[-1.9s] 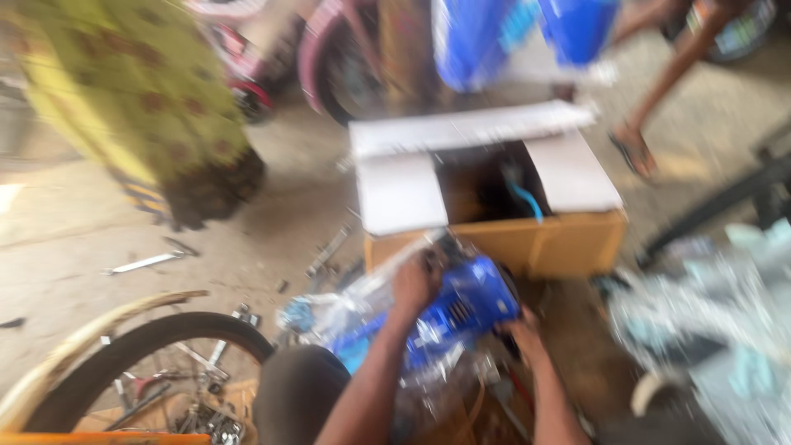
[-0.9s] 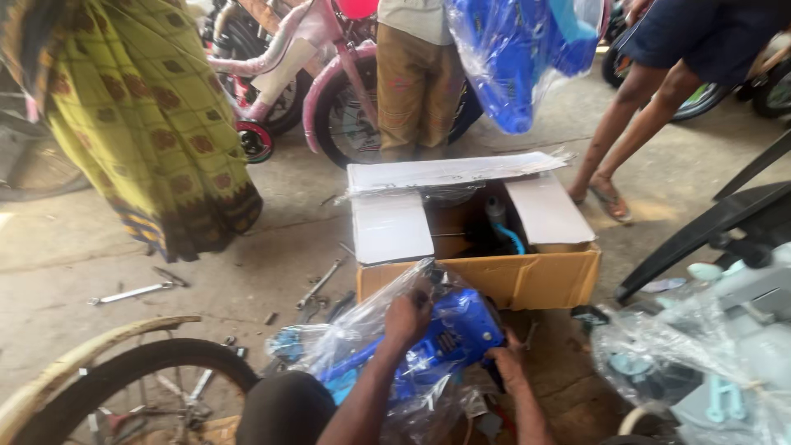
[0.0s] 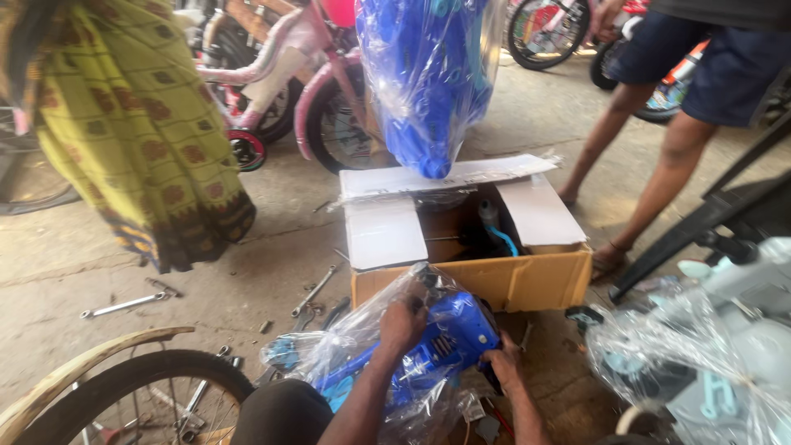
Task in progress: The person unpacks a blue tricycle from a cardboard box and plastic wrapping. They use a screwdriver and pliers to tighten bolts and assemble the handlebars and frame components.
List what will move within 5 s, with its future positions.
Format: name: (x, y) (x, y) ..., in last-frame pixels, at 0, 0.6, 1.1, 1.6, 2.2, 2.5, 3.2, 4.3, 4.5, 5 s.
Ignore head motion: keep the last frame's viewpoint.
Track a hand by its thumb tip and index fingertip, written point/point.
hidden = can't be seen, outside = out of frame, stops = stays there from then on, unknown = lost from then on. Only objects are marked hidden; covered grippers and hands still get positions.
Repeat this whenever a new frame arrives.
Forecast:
left hand: (427, 306)/(422, 304) (428, 303)/(422, 303) (421, 293)/(416, 290) (429, 304)/(426, 311) (429, 305)/(447, 332) (433, 307)/(442, 331) (408, 283)/(408, 288) (428, 341)/(425, 335) (423, 346)/(422, 342) (423, 341)/(427, 342)
right hand: (481, 352)/(482, 325) (481, 351)/(482, 331) (474, 337)/(480, 313) (502, 326)/(519, 302) (445, 359)/(439, 347) (439, 358)/(436, 350) (499, 314)/(498, 314) (487, 428)/(494, 427) (474, 416)/(484, 417) (480, 420)/(482, 420)

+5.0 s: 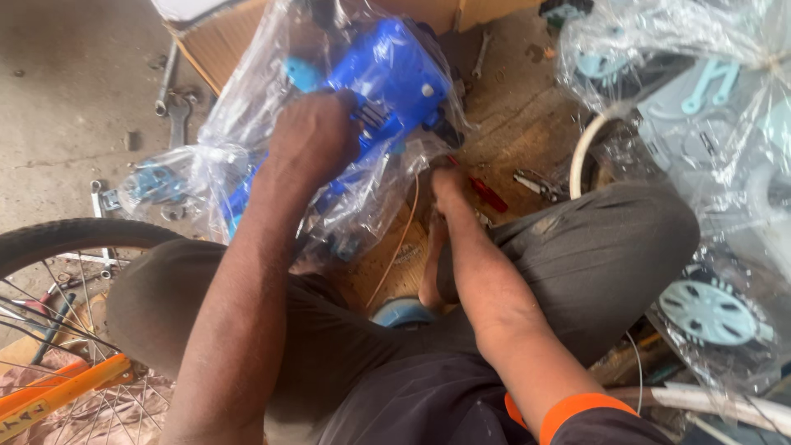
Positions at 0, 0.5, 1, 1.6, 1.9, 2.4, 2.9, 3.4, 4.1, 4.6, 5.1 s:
small gray square cover: (444, 176) (444, 176) (444, 176) (444, 176) (444, 176) (445, 167) (540, 97) (378, 119) (381, 120) (381, 111) (379, 109)
left hand: (344, 118)/(350, 115) (361, 137)/(365, 122) (358, 150)/(356, 132) (354, 140)/(359, 128) (373, 137)/(372, 117) (333, 53)/(332, 46) (346, 137)/(346, 127) (353, 106)/(364, 94) (336, 131)/(350, 114) stops
right hand: (433, 166)/(436, 165) (506, 81)/(500, 87) (417, 92)/(427, 88) (457, 66)/(453, 74) (498, 111)/(504, 128) (429, 173)/(452, 180) (549, 91)/(551, 88) (388, 120)/(390, 112) (404, 122)/(405, 118) (390, 124)/(390, 119) (386, 118)/(384, 112)

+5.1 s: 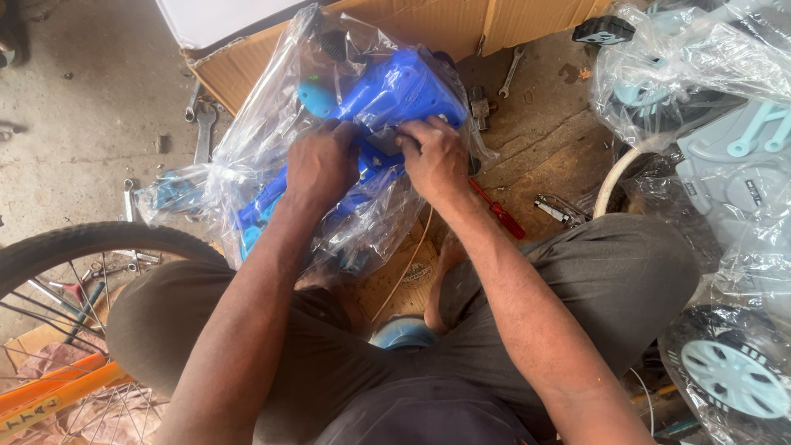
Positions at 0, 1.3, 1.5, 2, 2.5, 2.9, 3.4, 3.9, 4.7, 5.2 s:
small gray square cover: (387, 141) (369, 144) (370, 139) (375, 138) (365, 146) (366, 147) (368, 149) (371, 150) stops
left hand: (354, 147)/(360, 133) (364, 171)/(367, 152) (364, 171)/(366, 149) (363, 175)/(360, 147) (362, 172)/(362, 144) (364, 166)/(365, 139) (393, 132)/(382, 108) (383, 127)/(382, 112) (395, 125)/(382, 70) (375, 123)/(347, 63)
right hand: (402, 139)/(401, 132) (415, 142)/(416, 135) (410, 141)/(412, 133) (407, 141)/(411, 134) (403, 140)/(403, 134) (411, 135)/(410, 130) (406, 126)/(415, 127) (410, 94)/(417, 102) (431, 148)/(424, 137) (410, 147)/(409, 147)

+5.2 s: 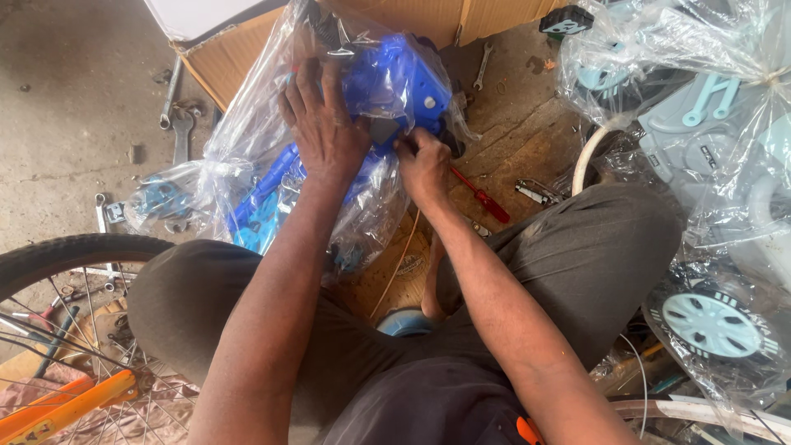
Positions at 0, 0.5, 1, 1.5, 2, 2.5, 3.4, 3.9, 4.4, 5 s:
left hand: (362, 117)/(334, 57) (378, 114)/(327, 52) (370, 117)/(334, 61) (389, 115)/(335, 59) (386, 116)/(338, 61) (381, 117)/(338, 61) (375, 113)/(340, 62) (372, 117)/(340, 60) (374, 112)/(341, 62) (380, 118)/(339, 63)
right hand: (396, 139)/(395, 139) (391, 123)/(389, 121) (382, 131)/(380, 128) (403, 112)/(400, 102) (400, 110)/(400, 110) (396, 108)/(399, 110) (397, 111)/(397, 113) (397, 113)/(397, 111) (399, 99)/(402, 110) (388, 107)/(404, 101)

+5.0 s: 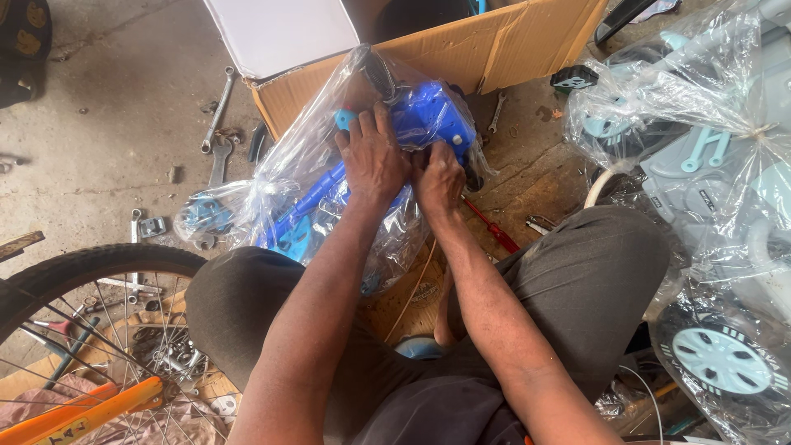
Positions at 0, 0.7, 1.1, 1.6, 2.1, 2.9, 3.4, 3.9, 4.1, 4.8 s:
blue tricycle in clear plastic wrap: (368, 174) (370, 182) (371, 184) (361, 191) (308, 179) (308, 149) (316, 159) (322, 163) (328, 156) (328, 161)
red screwdriver: (494, 227) (494, 227) (494, 227) (494, 227) (494, 227) (478, 217) (446, 161) (428, 234) (417, 210) (421, 193)
left hand: (408, 152)/(376, 103) (388, 78)/(362, 55) (377, 66)/(356, 51) (308, 99)/(288, 109) (177, 136)/(168, 142) (156, 72)/(139, 107) (221, 94)/(224, 103) (338, 146)/(207, 60) (316, 105)/(229, 92) (333, 89)/(250, 80)
right hand: (415, 143)/(430, 138) (463, 184)/(470, 165) (469, 184)/(470, 172) (471, 169)/(475, 152) (432, 104)/(436, 91) (477, 220)/(480, 216) (446, 152)/(445, 132) (420, 274)/(427, 218) (427, 245)/(429, 198) (436, 224)/(436, 191)

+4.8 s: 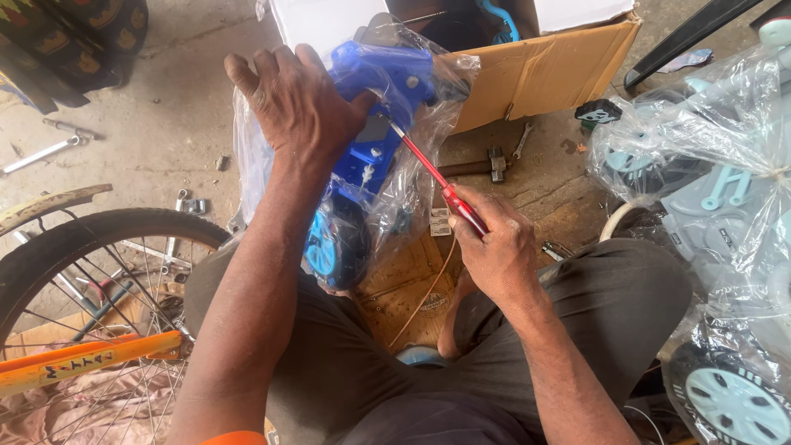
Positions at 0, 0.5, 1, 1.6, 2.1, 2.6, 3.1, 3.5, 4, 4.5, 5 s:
left hand: (374, 92)/(305, 76) (372, 89)/(308, 75) (372, 88)/(310, 80) (375, 89)/(314, 79) (374, 93)/(317, 87) (376, 98)/(320, 92) (371, 98)/(317, 89) (375, 99)/(314, 92) (373, 102)/(311, 98) (373, 101)/(315, 101) (365, 98)/(306, 98)
right hand: (451, 220)/(455, 189) (452, 221)/(455, 190) (471, 207)/(469, 185) (460, 214)/(463, 189) (465, 210)/(472, 192) (461, 217)/(459, 196) (462, 213)/(467, 190) (468, 214)/(476, 194) (462, 205)/(461, 192) (460, 210)/(470, 192) (469, 206)/(470, 197)

